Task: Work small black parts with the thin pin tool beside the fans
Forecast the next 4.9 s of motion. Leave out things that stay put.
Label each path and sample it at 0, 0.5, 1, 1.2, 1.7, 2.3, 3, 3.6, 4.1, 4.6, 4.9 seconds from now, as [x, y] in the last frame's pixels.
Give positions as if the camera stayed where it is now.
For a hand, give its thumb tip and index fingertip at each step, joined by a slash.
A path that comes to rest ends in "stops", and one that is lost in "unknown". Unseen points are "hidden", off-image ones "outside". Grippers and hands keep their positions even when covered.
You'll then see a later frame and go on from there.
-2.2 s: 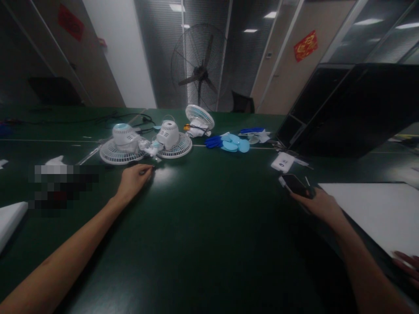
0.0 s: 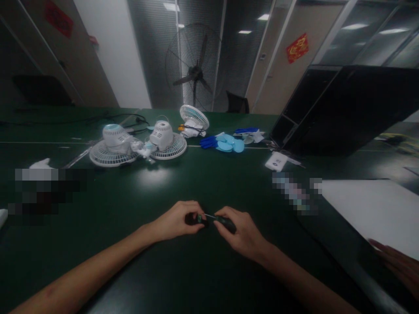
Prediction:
thin pin tool with black handle: [224, 222] [223, 225] [228, 218] [229, 219] [229, 219] [228, 218] [225, 221] [220, 228] [217, 227] [212, 225] [223, 221]
small black part: [194, 219] [194, 218] [158, 186] [145, 178] [142, 177] hidden hidden hidden hidden hidden hidden
small black part: hidden hidden hidden hidden hidden [143, 176] [165, 193] [190, 223] [190, 223] [191, 224] [186, 221]
left hand: [203, 228]/[205, 223] [202, 227]/[206, 221] [156, 188]/[162, 186] [145, 180]/[147, 175] [136, 181]/[132, 180] [142, 176]/[141, 172] [168, 198]/[170, 194] [197, 230]/[199, 224] [198, 230]/[198, 224] [199, 232]/[198, 227] [193, 227]/[192, 223]
right hand: [219, 225]/[217, 223] [218, 227]/[215, 225] [221, 219]/[219, 217] [221, 219]/[218, 217] [222, 220]/[219, 218] [221, 219]/[219, 218] [219, 223]/[216, 219] [216, 231]/[212, 226] [213, 231]/[208, 225] [209, 229]/[205, 226] [215, 223]/[212, 220]

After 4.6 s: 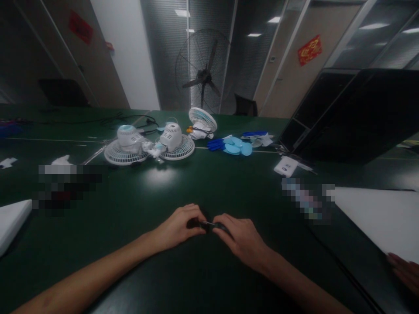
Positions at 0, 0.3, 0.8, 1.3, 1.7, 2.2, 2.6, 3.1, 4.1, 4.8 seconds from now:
thin pin tool with black handle: [219, 227] [230, 224] [232, 222] [232, 223] [232, 223] [231, 224] [231, 227] [225, 230] [219, 231] [228, 226]
small black part: [198, 224] [194, 221] [139, 171] hidden hidden hidden hidden hidden hidden hidden
small black part: hidden hidden hidden hidden hidden [150, 174] [197, 218] [198, 223] [198, 226] [199, 222]
left hand: [206, 233]/[205, 228] [200, 227]/[200, 223] [143, 172]/[141, 171] [140, 171]/[139, 170] [139, 170]/[138, 168] [151, 176]/[153, 173] [197, 223]/[201, 218] [201, 227]/[203, 223] [203, 235]/[207, 229] [195, 225]/[203, 224]
right hand: [216, 230]/[212, 227] [222, 225]/[219, 222] [225, 223]/[222, 221] [225, 224]/[222, 221] [225, 224]/[222, 222] [225, 225]/[222, 222] [225, 229]/[220, 225] [221, 232]/[216, 228] [217, 233]/[211, 229] [222, 228]/[218, 224]

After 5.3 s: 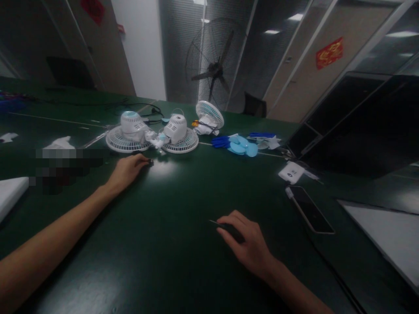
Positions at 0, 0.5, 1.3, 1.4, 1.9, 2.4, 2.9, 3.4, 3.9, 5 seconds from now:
thin pin tool with black handle: [228, 229] [226, 228] [222, 234] [220, 234] [228, 231] stops
small black part: hidden [149, 163] [197, 226] [196, 226] [195, 222] [152, 163] [153, 164] hidden hidden hidden
small black part: hidden hidden hidden hidden hidden hidden hidden [153, 161] [153, 163] [198, 215]
left hand: [148, 164]/[150, 162] [150, 168]/[155, 162] [198, 234]/[210, 215] [199, 235]/[212, 215] [191, 221]/[201, 224] [150, 168]/[148, 161] [150, 163]/[149, 161] [153, 161]/[152, 160] [152, 162]/[150, 161] [198, 222]/[203, 217]
right hand: [222, 230]/[218, 224] [221, 230]/[217, 225] [218, 237]/[212, 232] [216, 237]/[210, 231] [221, 232]/[216, 226] stops

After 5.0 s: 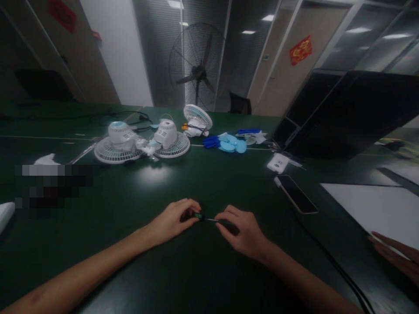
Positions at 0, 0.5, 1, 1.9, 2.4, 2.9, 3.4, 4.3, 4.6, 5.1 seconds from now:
thin pin tool with black handle: [225, 224] [220, 225] [224, 223] [226, 221] [226, 222] [227, 222] [226, 223] [222, 227] [217, 228] [220, 229]
small black part: [196, 215] [197, 219] [195, 220] [145, 173] [143, 170] hidden hidden hidden hidden hidden
small black part: hidden hidden hidden hidden hidden [145, 169] [154, 177] [197, 218] [197, 220] [198, 223]
left hand: [196, 222]/[201, 216] [198, 225]/[202, 218] [197, 229]/[207, 219] [146, 175]/[148, 172] [141, 169]/[143, 167] [145, 172]/[148, 168] [156, 180]/[162, 176] [196, 224]/[206, 207] [197, 227]/[209, 211] [198, 230]/[209, 210]

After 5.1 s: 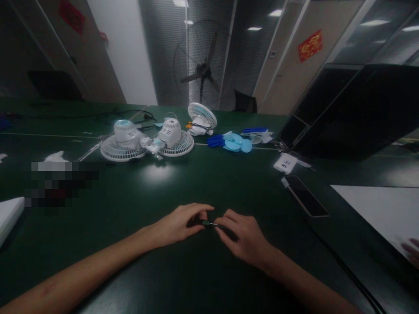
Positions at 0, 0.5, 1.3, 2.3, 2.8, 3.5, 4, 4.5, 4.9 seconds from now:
thin pin tool with black handle: [225, 229] [218, 228] [217, 227] [218, 219] [232, 212] [235, 212] stops
small black part: [202, 222] [198, 220] [199, 219] [200, 213] [205, 214] [155, 171] hidden hidden hidden
left hand: [202, 229]/[214, 209] [204, 229]/[214, 211] [204, 228]/[212, 206] [199, 220]/[207, 206] [200, 221]/[213, 209] [153, 178]/[160, 171] [153, 175]/[154, 172] [140, 165]/[139, 161] [143, 168]/[142, 163]
right hand: [221, 229]/[215, 226] [217, 232]/[211, 227] [217, 231]/[211, 224] [218, 222]/[212, 216] [227, 213]/[221, 208] [230, 211]/[224, 207] stops

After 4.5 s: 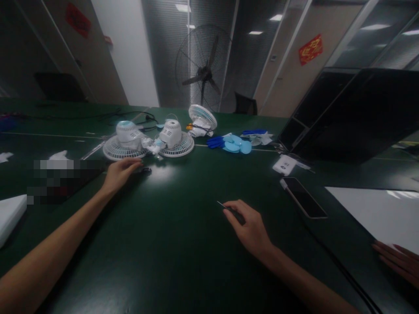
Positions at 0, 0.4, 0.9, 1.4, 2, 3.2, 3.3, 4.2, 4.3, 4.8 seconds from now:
thin pin tool with black handle: [234, 212] [234, 213] [234, 213] [234, 213] [234, 213] [223, 231] [223, 230] [218, 228] [221, 227] [230, 220]
small black part: [147, 171] [147, 171] [148, 171] [148, 170] [148, 172] [200, 223] [200, 224] [195, 222] [196, 221] [144, 167]
left hand: [141, 165]/[141, 161] [144, 168]/[143, 163] [146, 171]/[146, 169] [146, 171]/[145, 168] [149, 173]/[148, 170] [204, 229]/[207, 227] [204, 230]/[206, 227] [204, 232]/[206, 227] [203, 228]/[205, 224] [143, 171]/[147, 166]
right hand: [227, 212]/[223, 209] [228, 212]/[223, 209] [228, 212]/[223, 209] [228, 213]/[223, 209] [227, 213]/[223, 210] [223, 232]/[214, 227] [223, 232]/[214, 227] [220, 231]/[213, 227] [221, 229]/[214, 224] [225, 223]/[219, 217]

